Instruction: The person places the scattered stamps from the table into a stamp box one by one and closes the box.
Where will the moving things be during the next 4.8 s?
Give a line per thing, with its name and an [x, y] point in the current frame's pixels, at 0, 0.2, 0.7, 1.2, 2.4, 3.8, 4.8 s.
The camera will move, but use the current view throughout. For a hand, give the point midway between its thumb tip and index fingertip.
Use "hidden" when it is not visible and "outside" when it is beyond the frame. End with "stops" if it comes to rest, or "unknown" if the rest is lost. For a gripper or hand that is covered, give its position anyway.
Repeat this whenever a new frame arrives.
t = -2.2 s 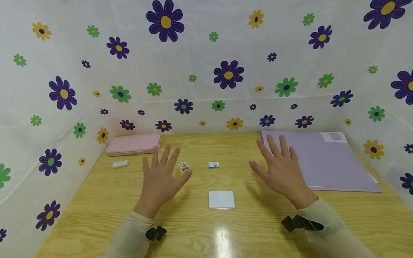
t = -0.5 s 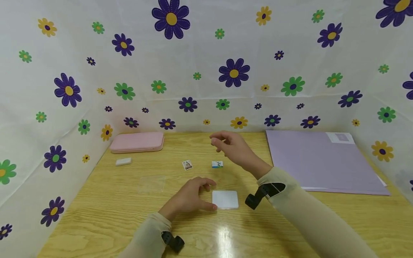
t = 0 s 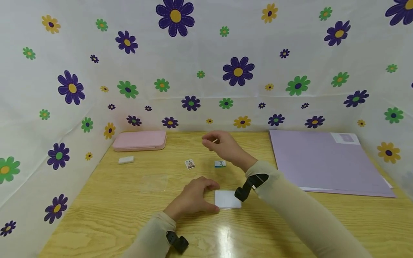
stamp with brown picture: [190, 164] [190, 164] [190, 164] [190, 164] [190, 164] [190, 161] [207, 163]
right hand: [203, 140] [199, 142] [193, 150] [192, 156] [194, 159] [195, 158] [212, 159]

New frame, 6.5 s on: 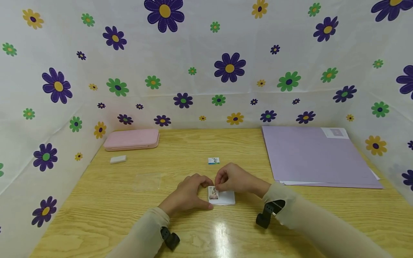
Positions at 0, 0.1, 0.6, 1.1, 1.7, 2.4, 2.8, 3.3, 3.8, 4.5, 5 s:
right hand: [217, 186] [217, 187] [218, 187] [218, 187] [218, 187] [218, 187] [218, 182] [217, 170] [216, 160] [217, 158] [218, 157]

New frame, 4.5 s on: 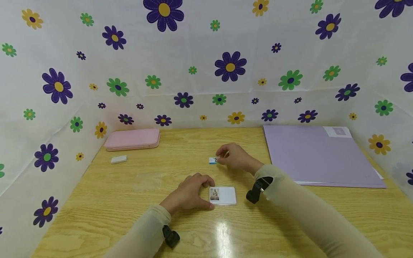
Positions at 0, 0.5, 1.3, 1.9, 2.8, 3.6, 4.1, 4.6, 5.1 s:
blue and white panda stamp: [214, 161] [214, 160] [214, 161] [215, 161] [216, 159] [223, 164] [226, 170] [228, 183] [227, 192]
right hand: [218, 157] [219, 156] [218, 158] [219, 158] [221, 157] [228, 160] [230, 167] [233, 178] [231, 186]

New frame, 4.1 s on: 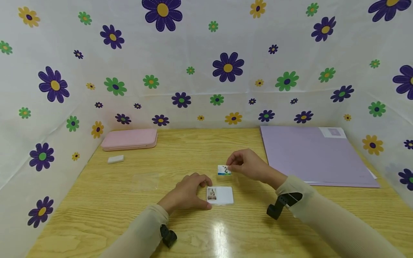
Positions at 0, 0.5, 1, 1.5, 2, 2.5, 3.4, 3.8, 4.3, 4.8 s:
blue and white panda stamp: [224, 170] [226, 182] [225, 191] stops
right hand: [228, 166] [230, 177] [229, 186] stops

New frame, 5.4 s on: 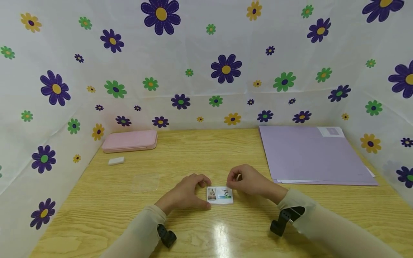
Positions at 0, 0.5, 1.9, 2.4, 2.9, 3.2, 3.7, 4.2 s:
left hand: [212, 193] [208, 189] [154, 176] [141, 177] [141, 177] stops
right hand: [228, 183] [223, 179] [178, 174] [164, 174] [156, 174] [155, 175] [155, 180] [157, 179]

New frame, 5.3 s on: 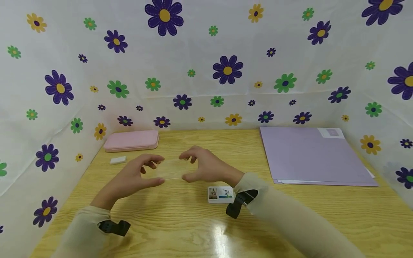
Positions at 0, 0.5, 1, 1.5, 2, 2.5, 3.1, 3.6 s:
clear plastic box lid: [172, 169] [193, 171] [210, 174] [219, 184] [221, 190] [221, 193] stops
left hand: [167, 168] [187, 170] [204, 174] [212, 181] [214, 188] [215, 191] stops
right hand: [183, 167] [203, 168] [219, 172] [227, 181] [228, 187] [229, 190] stops

